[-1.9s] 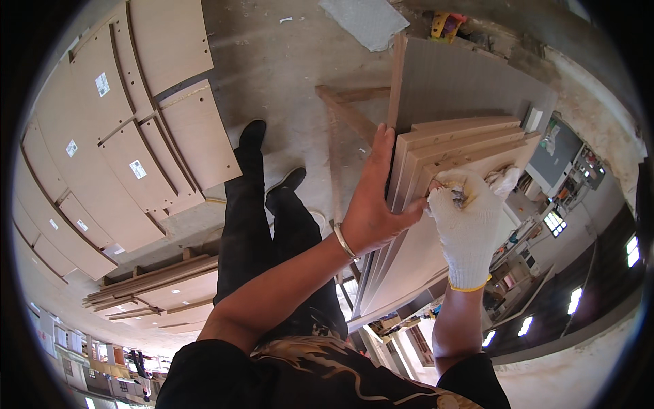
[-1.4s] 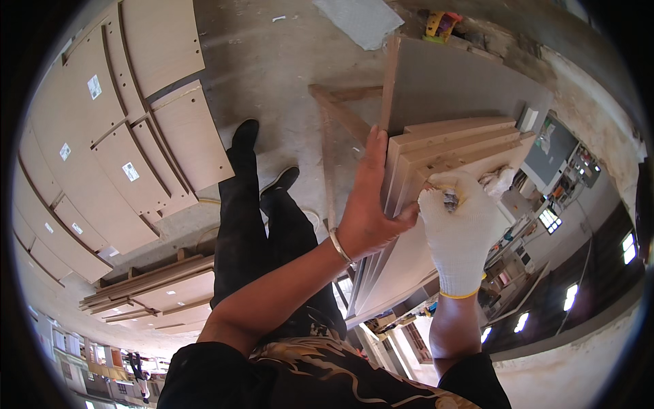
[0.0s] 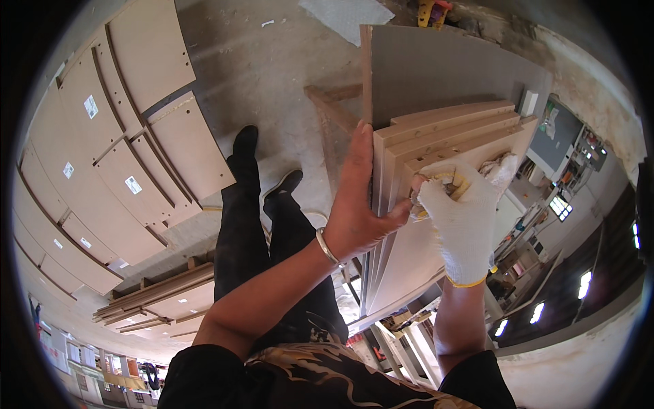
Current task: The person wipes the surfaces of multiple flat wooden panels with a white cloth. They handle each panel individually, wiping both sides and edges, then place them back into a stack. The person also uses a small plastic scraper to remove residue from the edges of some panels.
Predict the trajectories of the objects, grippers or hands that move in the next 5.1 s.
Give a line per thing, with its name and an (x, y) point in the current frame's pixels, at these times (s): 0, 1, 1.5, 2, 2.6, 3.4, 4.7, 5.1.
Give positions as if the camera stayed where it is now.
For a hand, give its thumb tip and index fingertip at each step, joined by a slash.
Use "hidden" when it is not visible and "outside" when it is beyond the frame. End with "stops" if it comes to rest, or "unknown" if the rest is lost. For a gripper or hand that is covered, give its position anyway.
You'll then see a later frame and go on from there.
large wooden panel: (417, 251) (397, 260) (403, 256) (407, 258) (418, 250) (454, 210) (451, 212) (436, 222)
small metal blade: (446, 185) (434, 193) (451, 192) (449, 195) (447, 185) (436, 197) stops
left hand: (401, 206)/(363, 127) (414, 207)/(374, 124) (413, 205)/(372, 124) (410, 204)/(369, 122) (401, 205)/(361, 122) (397, 202)/(351, 119) (392, 204)/(351, 120) (397, 206)/(357, 122)
right hand: (422, 183)/(421, 175) (419, 185)/(430, 177) (429, 187)/(433, 178) (429, 184)/(431, 176) (422, 180)/(425, 173) (409, 186)/(413, 183) stops

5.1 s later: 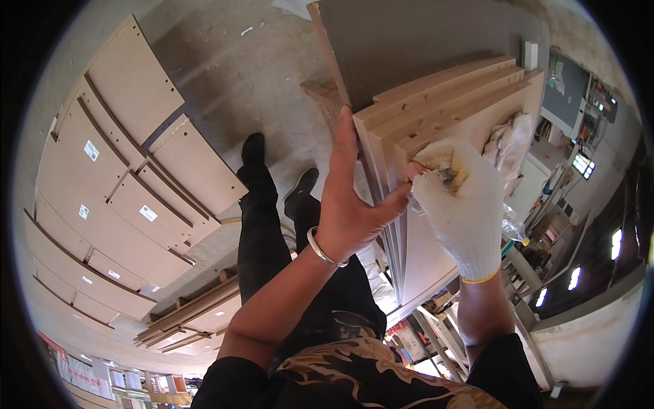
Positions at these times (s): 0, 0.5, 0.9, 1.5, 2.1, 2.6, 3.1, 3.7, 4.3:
white wiping cloth: (510, 143) (510, 143) (510, 143) (510, 143) (510, 143) (510, 143) (504, 146) (412, 141) (396, 120)
large wooden panel: (450, 204) (450, 230) (446, 233) (444, 232) (446, 223) (453, 204) (415, 177) (419, 150) (407, 137)
left hand: (405, 193)/(343, 109) (414, 194)/(353, 111) (416, 191)/(355, 110) (406, 189)/(346, 106) (415, 189)/(347, 110) (404, 190)/(342, 108) (388, 181)/(324, 112) (394, 229)/(361, 186) (385, 215)/(353, 177)
right hand: (416, 171)/(420, 164) (428, 169)/(433, 161) (426, 165)/(433, 151) (425, 168)/(427, 158) (419, 175)/(423, 172) (410, 152)/(409, 148) (484, 171)/(515, 146) (383, 194)/(390, 161) (368, 172)/(375, 136)

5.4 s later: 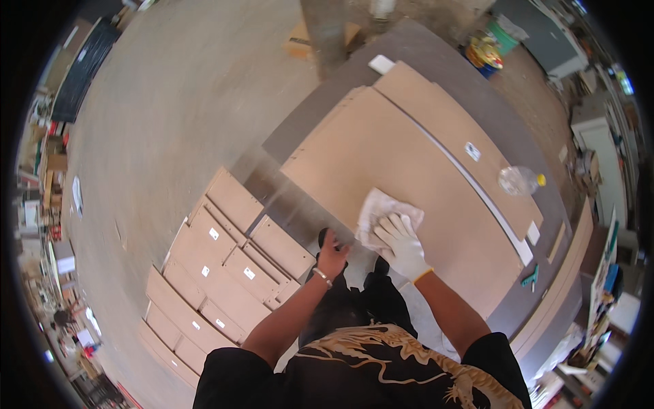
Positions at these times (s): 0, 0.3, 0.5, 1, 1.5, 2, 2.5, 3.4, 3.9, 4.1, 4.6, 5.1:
white wiping cloth: (386, 217) (441, 284) (468, 309) (505, 309) stops
large wooden panel: (404, 189) (404, 189) (404, 189) (404, 203) (413, 219) (375, 218) (285, 269) (234, 280) (230, 283) (230, 282) (218, 301) (202, 313)
left hand: (350, 246)/(337, 227) (367, 263)/(380, 241) (389, 262)/(409, 248) (394, 254)/(407, 239) (426, 296)/(433, 282) (423, 301)/(422, 296) (242, 351)/(232, 353) (211, 308)/(215, 309) (265, 336)/(262, 341) (275, 333)/(285, 336) (260, 345)/(265, 348) (250, 354)/(256, 356)
right hand: (382, 251)/(376, 231) (425, 306)/(431, 289) (456, 322)/(462, 310) (465, 298)/(485, 293) (514, 323)/(513, 303) (551, 251)/(544, 231) (313, 277)/(301, 283) (244, 281)/(249, 275) (246, 276)/(243, 260) (236, 278)/(231, 258) (230, 293)/(225, 275) (218, 307)/(213, 289)

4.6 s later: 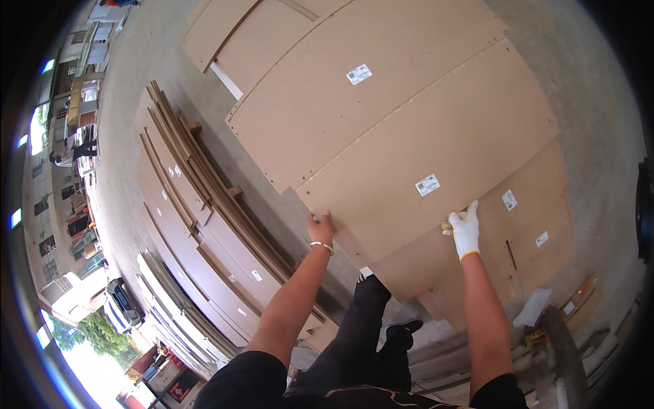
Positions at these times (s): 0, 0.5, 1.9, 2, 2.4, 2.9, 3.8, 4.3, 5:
large wooden panel: (429, 155) (410, 111) (398, 91) (398, 91) (398, 91) hidden hidden hidden hidden
left hand: (328, 211)/(318, 211) (298, 174)/(291, 177) (330, 199)/(313, 180) (338, 222)/(332, 197) (409, 337)/(416, 325) (456, 403)/(463, 407) outside outside outside
right hand: (453, 214)/(477, 203) (428, 171)/(454, 157) (408, 364)/(416, 352) (404, 373)/(411, 363) (388, 408)/(396, 402) outside outside outside outside

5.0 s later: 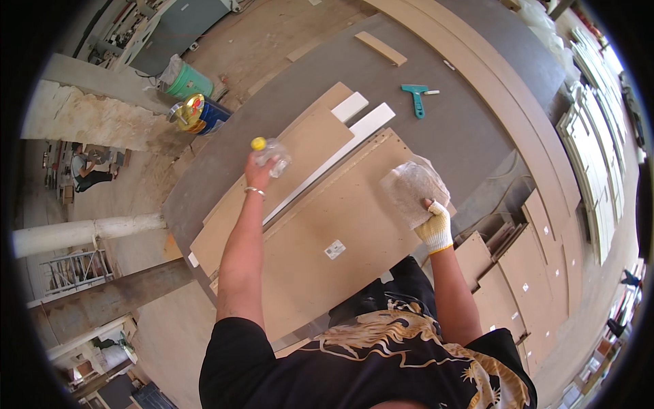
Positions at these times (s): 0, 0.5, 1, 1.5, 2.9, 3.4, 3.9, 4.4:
white wiping cloth: (415, 189) (390, 179) (385, 167) (352, 170) (380, 122) (415, 150) (282, 213) (229, 300)
clear bottle with yellow cap: (271, 157) (320, 151) (318, 153) (295, 154) (285, 149) stops
left hand: (280, 160)/(265, 149) (340, 153)/(344, 145) (327, 156)/(334, 150) (306, 161)/(292, 147) (335, 267)/(318, 252) (337, 262)/(322, 248) (300, 292)/(281, 287) (303, 290)/(286, 285)
right hand: (427, 206)/(426, 198) (405, 181)/(394, 171) (396, 169)/(385, 161) (381, 166)/(364, 156) (385, 135)/(376, 121) (412, 156)/(412, 138) (287, 230)/(271, 224) (239, 308)/(232, 307)

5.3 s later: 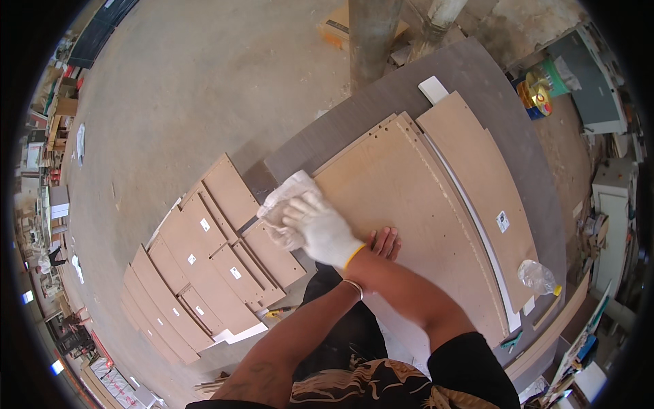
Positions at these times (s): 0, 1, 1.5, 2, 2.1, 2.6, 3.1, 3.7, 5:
white wiping cloth: (289, 208) (288, 211) (411, 348) (399, 314) (386, 308) (439, 364) (502, 349) (458, 354) (460, 351)
teal plastic scraper: (512, 342) (512, 342) (512, 342) (512, 342) (512, 342) (512, 342) (512, 342) (512, 342) (409, 155)
left hand: (389, 269)/(395, 241) (390, 273)/(402, 253) (348, 257)/(364, 242) (379, 223)/(385, 183) (374, 218)/(380, 178) (372, 214)/(380, 176) (371, 259)/(393, 245) (390, 247)/(410, 229) (396, 227)/(405, 200)
right hand: (302, 228)/(292, 216) (296, 232)/(283, 218) (388, 344)/(396, 329) (366, 305)/(378, 293) (354, 300)/(362, 286) (421, 350)/(433, 345) (486, 328)/(503, 326) (435, 351)/(453, 344) (420, 177)/(419, 152)

